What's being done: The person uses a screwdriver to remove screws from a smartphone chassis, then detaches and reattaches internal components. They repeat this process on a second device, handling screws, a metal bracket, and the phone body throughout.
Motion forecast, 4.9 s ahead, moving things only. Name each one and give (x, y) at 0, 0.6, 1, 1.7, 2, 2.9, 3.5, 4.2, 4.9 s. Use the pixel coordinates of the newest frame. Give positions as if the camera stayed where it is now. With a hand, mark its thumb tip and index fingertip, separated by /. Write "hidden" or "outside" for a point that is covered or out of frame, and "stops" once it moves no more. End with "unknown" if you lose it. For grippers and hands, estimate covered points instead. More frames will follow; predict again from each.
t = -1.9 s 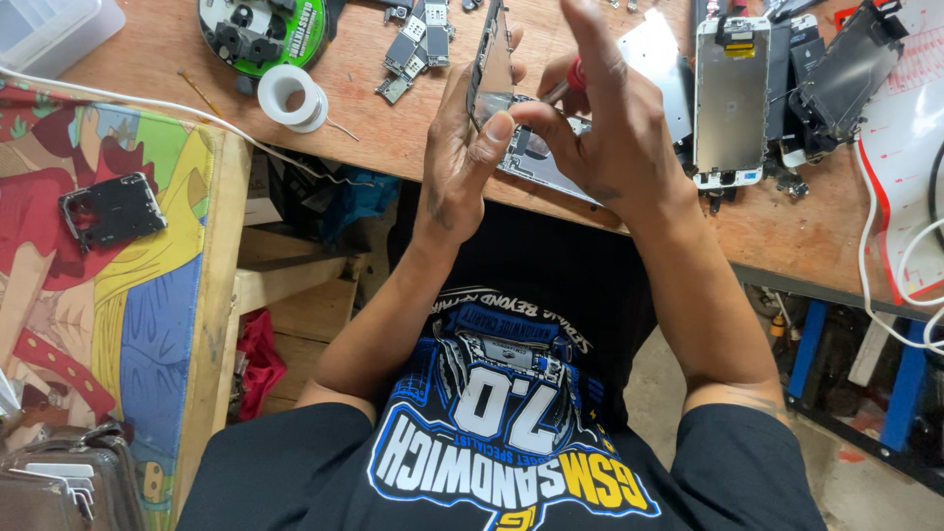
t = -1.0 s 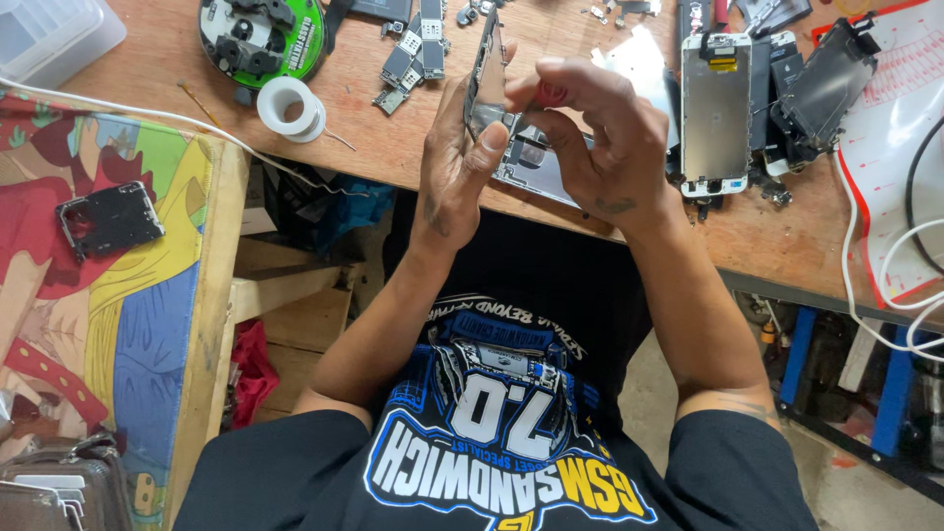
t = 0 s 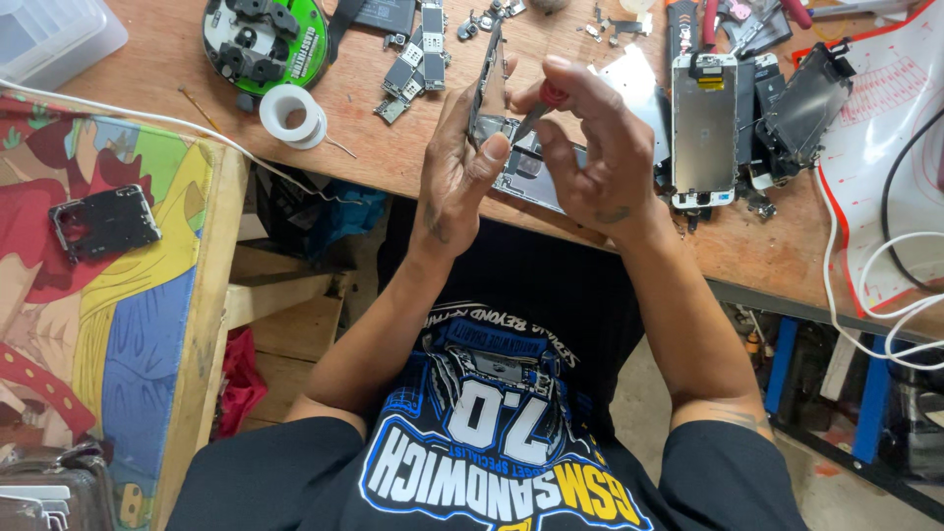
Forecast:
red-capped precision screwdriver: (538, 109) (540, 112) (554, 101) (526, 162) (522, 163) (524, 156) (519, 158) (513, 160) (524, 165)
right hand: (524, 133)/(548, 64) (528, 139)/(555, 66) (535, 125)/(578, 51) (521, 173)/(516, 148) (511, 171)/(518, 147) (529, 164)/(522, 141) (524, 165)/(523, 142) (523, 168)/(527, 143) (524, 174)/(521, 146)

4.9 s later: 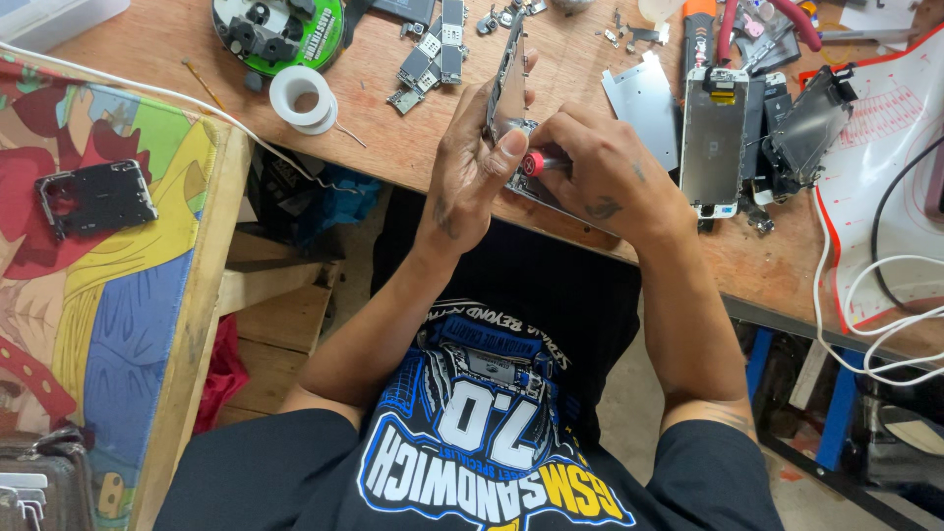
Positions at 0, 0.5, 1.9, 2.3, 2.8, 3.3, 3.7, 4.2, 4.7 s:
red-capped precision screwdriver: (540, 162) (529, 166) (622, 104) (596, 114) (582, 113) (573, 109) (569, 112) (595, 95) (549, 162)
right hand: (539, 171)/(539, 143) (536, 166)/(548, 140) (602, 106)/(595, 88) (567, 123)/(624, 61) (551, 124)/(598, 67) (550, 119)/(589, 57) (551, 135)/(584, 60) (589, 110)/(604, 58) (534, 164)/(535, 144)

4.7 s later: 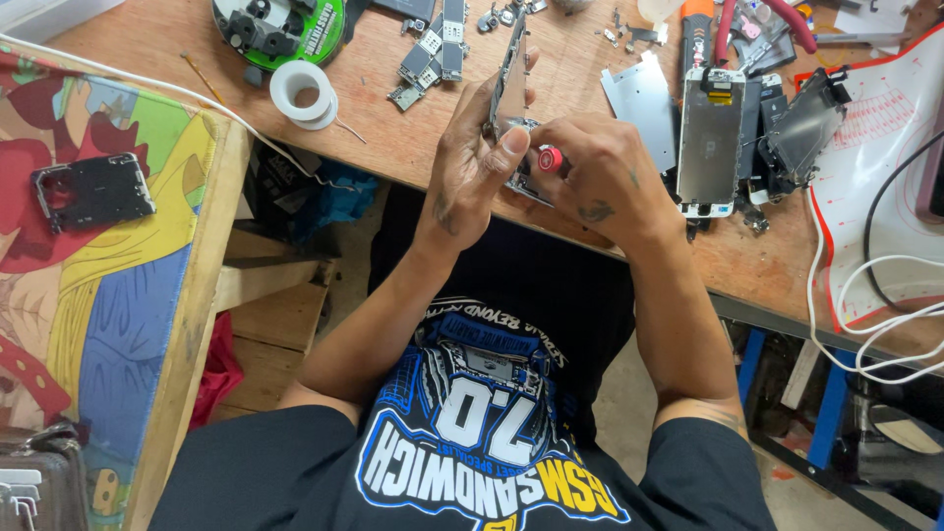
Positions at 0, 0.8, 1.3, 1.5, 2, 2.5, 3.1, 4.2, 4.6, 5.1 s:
red-capped precision screwdriver: (549, 159) (536, 158) (550, 154) (541, 158) (534, 160) (528, 160) (549, 150) (528, 162) (528, 168) (550, 146)
right hand: (534, 162)/(535, 142) (539, 165)/(549, 139) (540, 159)/(546, 138) (538, 162)/(549, 139) (536, 158)/(553, 142) (529, 169)/(550, 140) (541, 155)/(548, 144) (530, 166)/(546, 135) (537, 170)/(551, 130) (552, 153)/(558, 133)

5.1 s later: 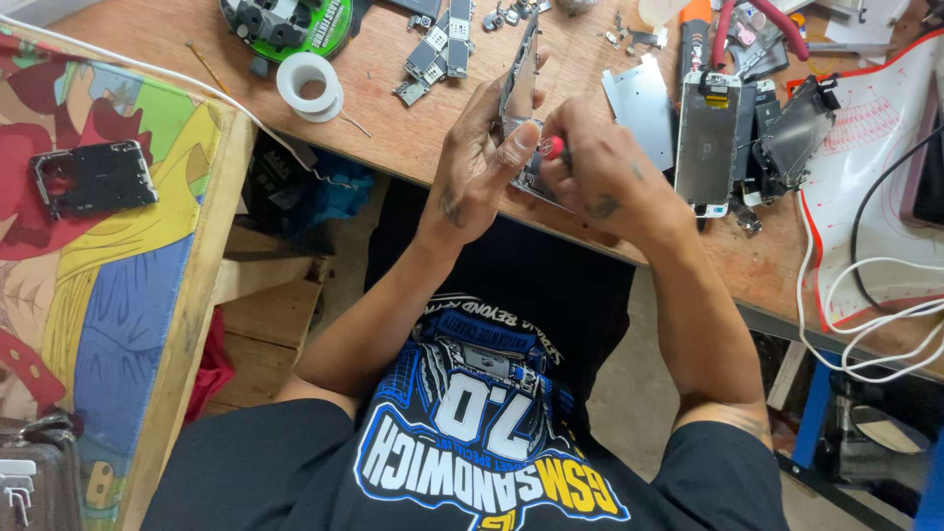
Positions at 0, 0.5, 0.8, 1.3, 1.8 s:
red-capped precision screwdriver: (553, 148) (636, 86) (642, 114) (612, 121) (607, 126)
right hand: (554, 155)/(561, 135) (623, 102)/(610, 108) (616, 111)/(645, 83) (583, 117)/(629, 78) (569, 123)/(620, 79)

